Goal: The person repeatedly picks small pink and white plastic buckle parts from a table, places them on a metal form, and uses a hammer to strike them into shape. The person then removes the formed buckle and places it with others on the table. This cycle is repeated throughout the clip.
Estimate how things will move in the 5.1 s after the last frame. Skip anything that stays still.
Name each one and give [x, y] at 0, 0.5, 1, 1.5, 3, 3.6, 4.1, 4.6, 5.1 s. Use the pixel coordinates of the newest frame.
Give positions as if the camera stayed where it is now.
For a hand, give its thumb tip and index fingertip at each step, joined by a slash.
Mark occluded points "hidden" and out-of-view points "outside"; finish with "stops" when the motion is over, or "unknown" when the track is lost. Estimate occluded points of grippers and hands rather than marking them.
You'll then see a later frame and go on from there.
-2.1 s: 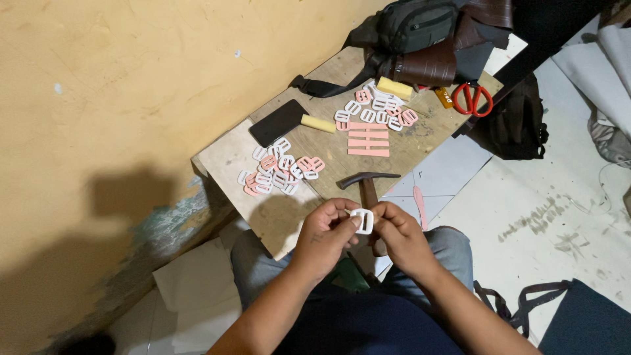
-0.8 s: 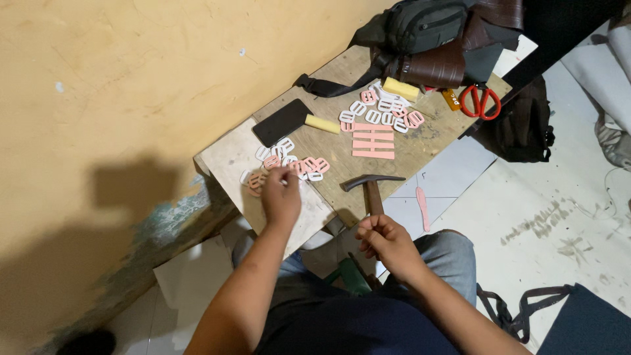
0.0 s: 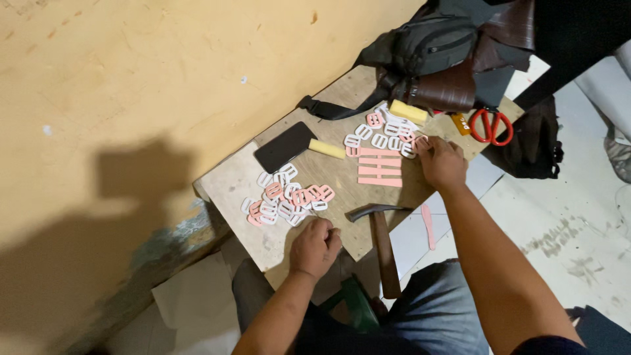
hammer with wooden handle: [381, 232] [381, 232] [379, 221] [385, 238] [372, 242] [380, 251] [377, 250] [382, 256] [378, 258]
pink and white buckle: [420, 143] [400, 160] [348, 248] [346, 240] stops
left hand: [338, 231]/[330, 229] [339, 232]/[331, 228] [341, 247]/[339, 230] [346, 246]/[342, 226] [346, 251]/[346, 240] [348, 251]/[343, 235] [341, 250]/[344, 229] [350, 252]/[339, 235] [352, 257]/[339, 239]
right hand: [412, 137]/[423, 129] [400, 161]/[410, 156] [364, 251]/[374, 233] [380, 264]/[387, 256] [371, 262]/[383, 261] [377, 271]/[388, 265] [373, 269]/[386, 267] [380, 275]/[390, 270] [379, 280]/[390, 277]

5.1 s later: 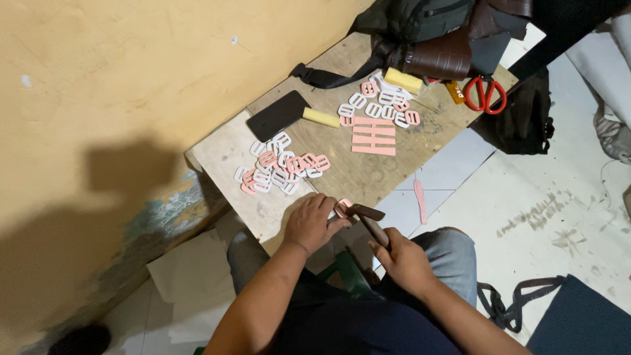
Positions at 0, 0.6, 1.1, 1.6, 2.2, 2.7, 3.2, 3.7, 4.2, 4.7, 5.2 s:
hammer with wooden handle: [372, 226] [368, 225] [365, 213] [372, 221] [367, 229] [363, 217] [395, 218] [371, 224] [375, 227] [380, 226] [382, 219]
left hand: [346, 224]/[333, 207] [345, 223]/[331, 208] [348, 223]/[330, 206] [345, 223]/[338, 204] [331, 219]/[328, 194] [335, 218]/[330, 195] [343, 212]/[348, 204] [346, 213]/[343, 208] [345, 211]/[334, 209] [340, 209]/[340, 199] [346, 222]/[349, 208]
right hand: [372, 246]/[383, 244] [364, 240]/[377, 234] [362, 232]/[374, 229] [370, 240]/[384, 241] [366, 242]/[377, 234] [360, 236]/[371, 230] [384, 237]/[389, 242] [372, 242]/[379, 227] [373, 245]/[384, 240] [377, 242]/[386, 234] [376, 238]/[389, 240]

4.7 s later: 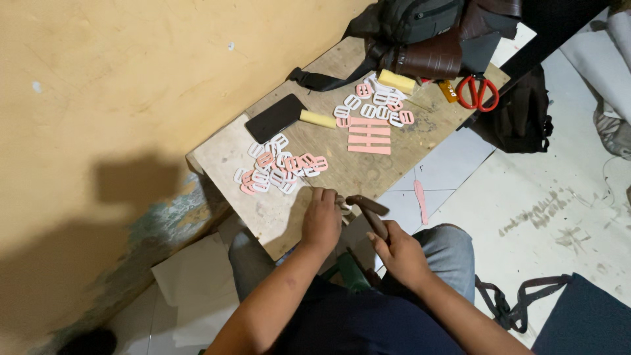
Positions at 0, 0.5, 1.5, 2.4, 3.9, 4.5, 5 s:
hammer with wooden handle: [374, 220] [376, 213] [370, 222] [367, 198] [367, 198] [367, 198] [369, 203]
pink and white buckle: [341, 203] [343, 209] [341, 210] [351, 207] [308, 148] stops
pink and white buckle: [406, 117] [406, 117] [406, 117] [406, 117] [402, 126] [365, 192] [340, 217]
left hand: [336, 206]/[336, 196] [343, 218]/[345, 205] [335, 218]/[338, 211] [342, 205]/[348, 211] [315, 198]/[306, 203] [317, 193]/[311, 199] [337, 213]/[339, 208]
right hand: [372, 237]/[381, 230] [372, 233]/[384, 235] [367, 241]/[378, 238] [366, 208]/[363, 212] [394, 120]/[400, 117] [375, 200]/[368, 186] [364, 222]/[371, 211]

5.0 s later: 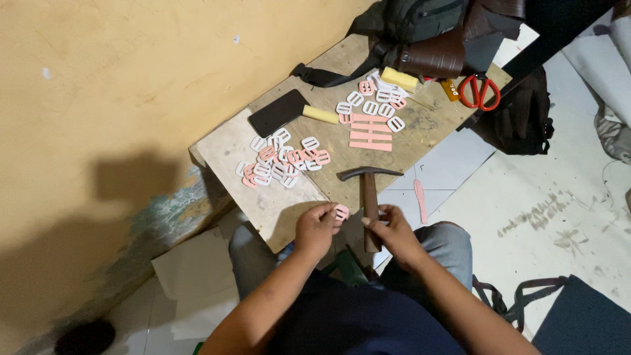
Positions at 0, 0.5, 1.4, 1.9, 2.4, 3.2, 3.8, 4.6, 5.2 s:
hammer with wooden handle: [370, 197] [374, 222] [372, 217] [372, 208] [365, 213] [371, 212] [360, 209] [367, 190] [368, 190]
pink and white buckle: [340, 212] [339, 202] [338, 204] [341, 199] [337, 198] [338, 201] [341, 202] [296, 152] [298, 146]
left hand: [338, 207]/[339, 202] [336, 198]/[335, 201] [339, 199]/[331, 199] [338, 197]/[337, 193] [339, 209]/[331, 193] [339, 210]/[337, 202] [338, 209]/[343, 205] [293, 156]/[290, 149] [328, 188]/[318, 187]
right hand: [364, 216]/[371, 206] [373, 240]/[383, 233] [370, 235]/[382, 232] [370, 230]/[382, 228] [368, 234]/[378, 226] [370, 232]/[381, 230] [361, 225]/[373, 222] [365, 201]/[372, 209] [385, 120]/[397, 108]

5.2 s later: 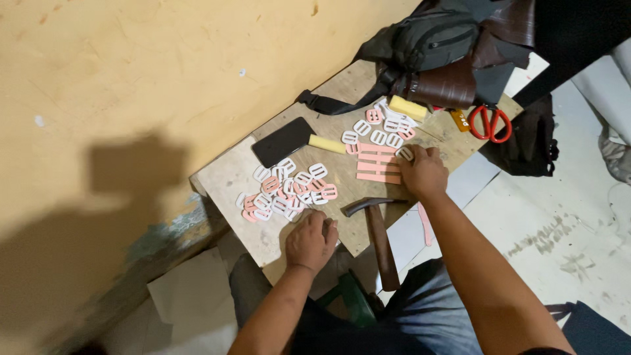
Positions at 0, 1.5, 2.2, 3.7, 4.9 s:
hammer with wooden handle: [377, 227] [391, 226] [378, 257] [380, 260] [386, 251]
white and pink buckle: [404, 154] [349, 239] [353, 235] [347, 238] [348, 243]
left hand: [335, 223]/[324, 222] [345, 239]/[340, 231] [348, 248]/[346, 231] [348, 252]/[340, 241] [348, 257]/[351, 244]
right hand: [395, 154]/[408, 141] [384, 258]/[389, 247] [383, 276]/[390, 261] [381, 280]/[391, 273] [384, 275]/[394, 272]

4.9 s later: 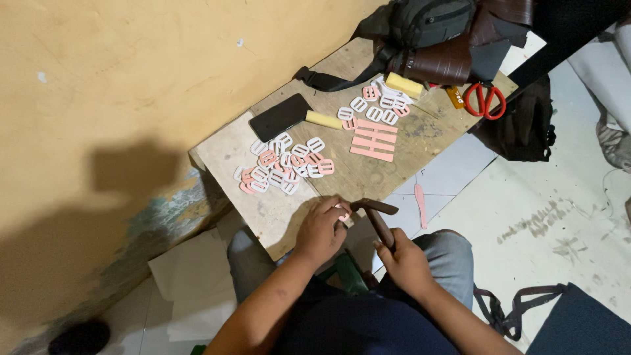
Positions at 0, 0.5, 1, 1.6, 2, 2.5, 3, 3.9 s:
hammer with wooden handle: [379, 223] [375, 224] [368, 220] [383, 222] [368, 224] [366, 215] [370, 225] [384, 201]
white and pink buckle: [342, 212] [342, 212] [345, 210] [339, 206] [338, 202] [342, 204] [341, 201] [336, 198]
left hand: [342, 226]/[345, 214] [340, 224]/[341, 215] [340, 221]/[337, 216] [336, 208]/[332, 210] [336, 207]/[332, 212] [339, 211]/[330, 204] [338, 213]/[331, 201] [342, 205]/[335, 189]
right hand: [377, 244]/[386, 241] [373, 242]/[383, 237] [367, 238]/[378, 227] [377, 243]/[389, 243] [370, 243]/[379, 231] [366, 236]/[375, 229] [369, 244]/[382, 240] [378, 218]/[378, 224]

